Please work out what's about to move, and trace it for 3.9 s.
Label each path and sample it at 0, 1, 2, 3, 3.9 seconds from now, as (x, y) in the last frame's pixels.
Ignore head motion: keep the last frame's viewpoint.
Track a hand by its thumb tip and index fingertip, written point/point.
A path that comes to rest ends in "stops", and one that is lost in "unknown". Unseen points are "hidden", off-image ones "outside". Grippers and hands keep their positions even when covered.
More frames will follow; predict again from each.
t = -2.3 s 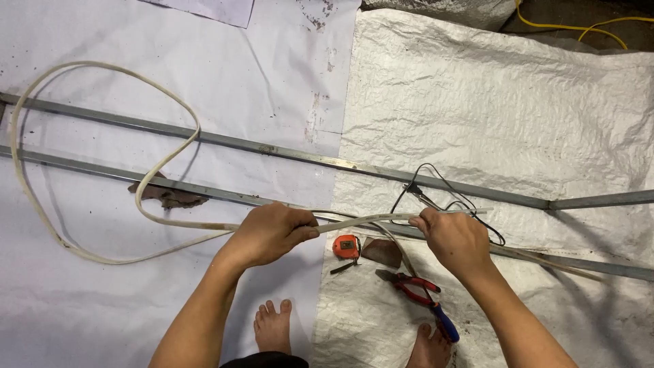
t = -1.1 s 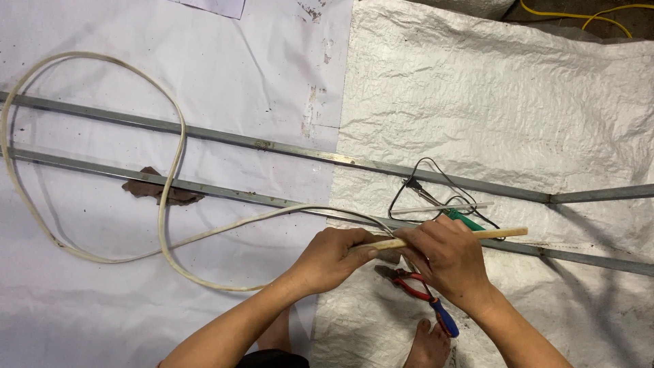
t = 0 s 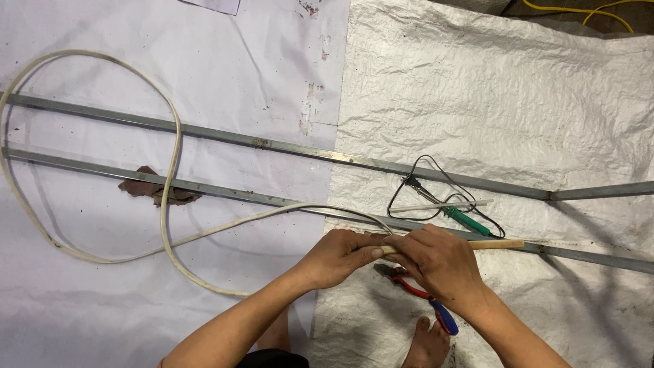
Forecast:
long white flexible LED strip: (77, 52) (83, 54) (78, 53) (47, 54) (33, 78)
left hand: (380, 253)/(391, 247) (365, 236)/(368, 231) (360, 251)/(357, 255) (328, 215)/(319, 219) (234, 205)/(226, 210)
right hand: (391, 257)/(386, 240) (416, 239)/(417, 229) (399, 249)/(404, 249) (432, 236)/(440, 237) (489, 219)/(492, 206)

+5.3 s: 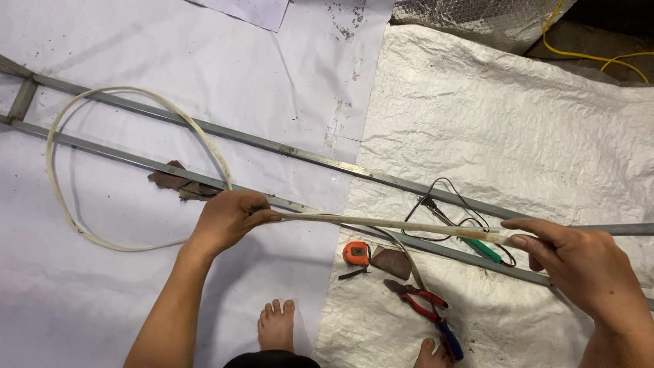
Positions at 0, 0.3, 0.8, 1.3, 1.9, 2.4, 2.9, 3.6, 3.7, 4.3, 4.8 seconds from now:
long white flexible LED strip: (87, 93) (86, 106) (72, 136) (78, 203) (131, 220) (119, 218) (112, 219) (131, 210) (134, 208) (133, 202) (116, 188)
left hand: (277, 217)/(266, 222) (312, 223)/(299, 230) (280, 219)/(275, 223) (305, 195)/(284, 203) (252, 216)/(244, 224) (246, 215)/(235, 224) (228, 212)/(218, 222) (302, 255)/(302, 246) (317, 270)/(318, 252) (260, 281)/(258, 246) (269, 235)/(262, 238)
right hand: (519, 243)/(514, 228) (459, 238)/(466, 238) (475, 242)/(481, 247) (494, 217)/(514, 227) (482, 213)/(502, 216) (472, 212)/(492, 216) (476, 217)/(489, 227) (440, 237)/(442, 241) (443, 237)/(441, 240) (405, 263)/(400, 261) (464, 271)/(463, 271)

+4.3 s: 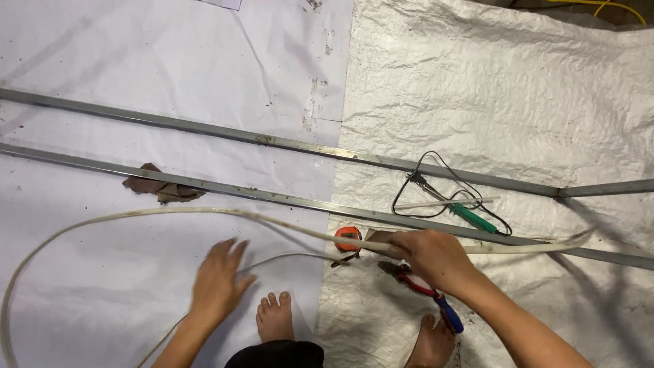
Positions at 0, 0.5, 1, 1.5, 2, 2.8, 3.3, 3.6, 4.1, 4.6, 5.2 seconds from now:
long white flexible LED strip: (92, 220) (72, 206) (102, 198) (107, 205) (109, 204) (95, 204) (99, 198) (100, 204) (99, 202) (93, 209) (76, 207)
left hand: (252, 276)/(245, 241) (254, 230)/(248, 233) (200, 205)/(196, 209) (216, 213)/(213, 216) (224, 207)/(219, 211) (248, 206)/(240, 204) (275, 208)/(268, 211) (275, 211)/(268, 214) (275, 213)/(269, 214) (296, 215)/(291, 212) (317, 214)/(304, 213)
right hand: (395, 248)/(391, 245) (457, 249)/(458, 247) (475, 237)/(471, 234) (480, 245)/(474, 232) (480, 248)/(479, 231) (470, 261)/(485, 234) (455, 259)/(452, 234) (459, 258)/(453, 235) (455, 256)/(445, 236) (428, 257)/(414, 232) (391, 245)/(375, 223)

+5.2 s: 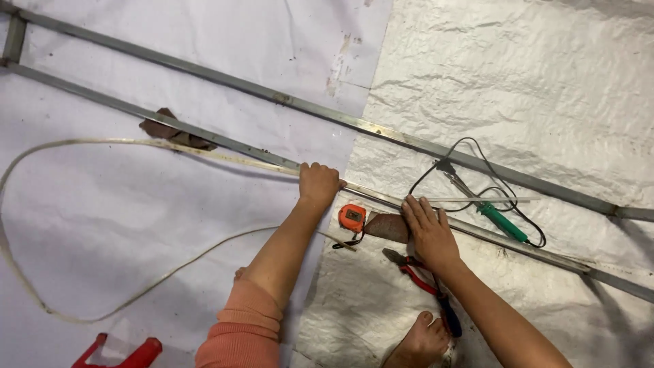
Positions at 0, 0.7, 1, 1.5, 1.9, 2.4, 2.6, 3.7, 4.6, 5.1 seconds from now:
long white flexible LED strip: (112, 141) (125, 154) (125, 145) (133, 147) (132, 146) (128, 136) (128, 134) (149, 126) stops
left hand: (343, 184)/(330, 182) (348, 178)/(334, 176) (301, 167)/(292, 167) (286, 166)/(279, 164) (287, 167)/(278, 162) (270, 159)/(264, 158) (234, 150)/(232, 150) (229, 149)/(223, 151) (237, 151)/(231, 152) (244, 153)/(233, 155)
right hand: (417, 230)/(403, 204) (413, 208)/(394, 186) (419, 212)/(399, 188) (426, 228)/(412, 200) (404, 219)/(403, 193) (307, 204)/(330, 170) (309, 204)/(330, 170) (447, 218)/(458, 204) (490, 233)/(493, 226) (497, 238)/(520, 230)

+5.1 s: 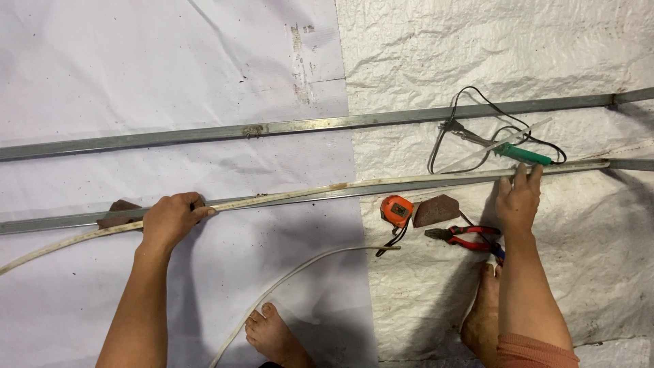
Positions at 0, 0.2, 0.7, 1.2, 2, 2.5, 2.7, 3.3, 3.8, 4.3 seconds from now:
long white flexible LED strip: (74, 239) (74, 239) (65, 243) (70, 239) (61, 245) (41, 255) (36, 245) (43, 236) (55, 238) (67, 232)
left hand: (215, 210)/(202, 217) (214, 210)/(200, 219) (209, 213)/(199, 217) (209, 209)/(201, 214) (220, 208)/(218, 207) (151, 230)/(149, 224) (147, 222)/(144, 221) (155, 215)/(152, 212) (46, 242)/(43, 244) (61, 233)/(52, 235)
right hand: (504, 182)/(522, 165) (503, 182)/(520, 167) (389, 186)/(388, 181) (392, 190)/(390, 186) (298, 217)/(295, 188) (277, 227)/(278, 191) (277, 229)/(277, 191) (205, 248)/(195, 209) (209, 247)/(197, 207) (201, 250)/(187, 208)

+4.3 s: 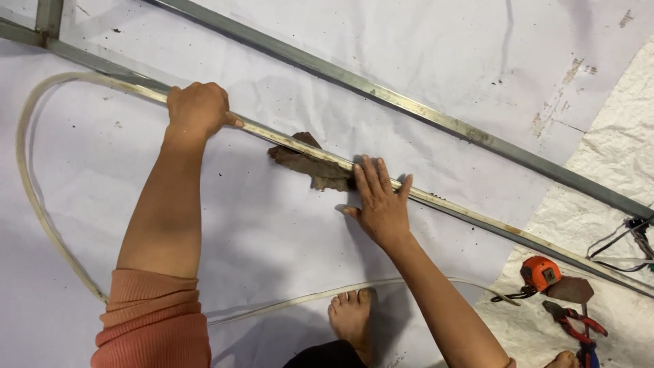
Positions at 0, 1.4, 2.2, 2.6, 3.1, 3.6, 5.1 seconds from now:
long white flexible LED strip: (245, 126) (214, 112) (202, 105) (198, 102) (192, 110) (210, 170) (344, 238)
left hand: (234, 121)/(223, 118) (174, 96)/(139, 96) (74, 71)/(56, 72) (64, 55)/(42, 66) (19, 137)/(23, 144) (362, 305)/(366, 298) (331, 306)/(319, 303)
right hand: (346, 210)/(356, 165) (248, 167)/(240, 117) (249, 164)/(238, 119) (249, 164)/(238, 118) (270, 167)/(254, 117) (431, 235)/(427, 212) (345, 289)/(349, 282)

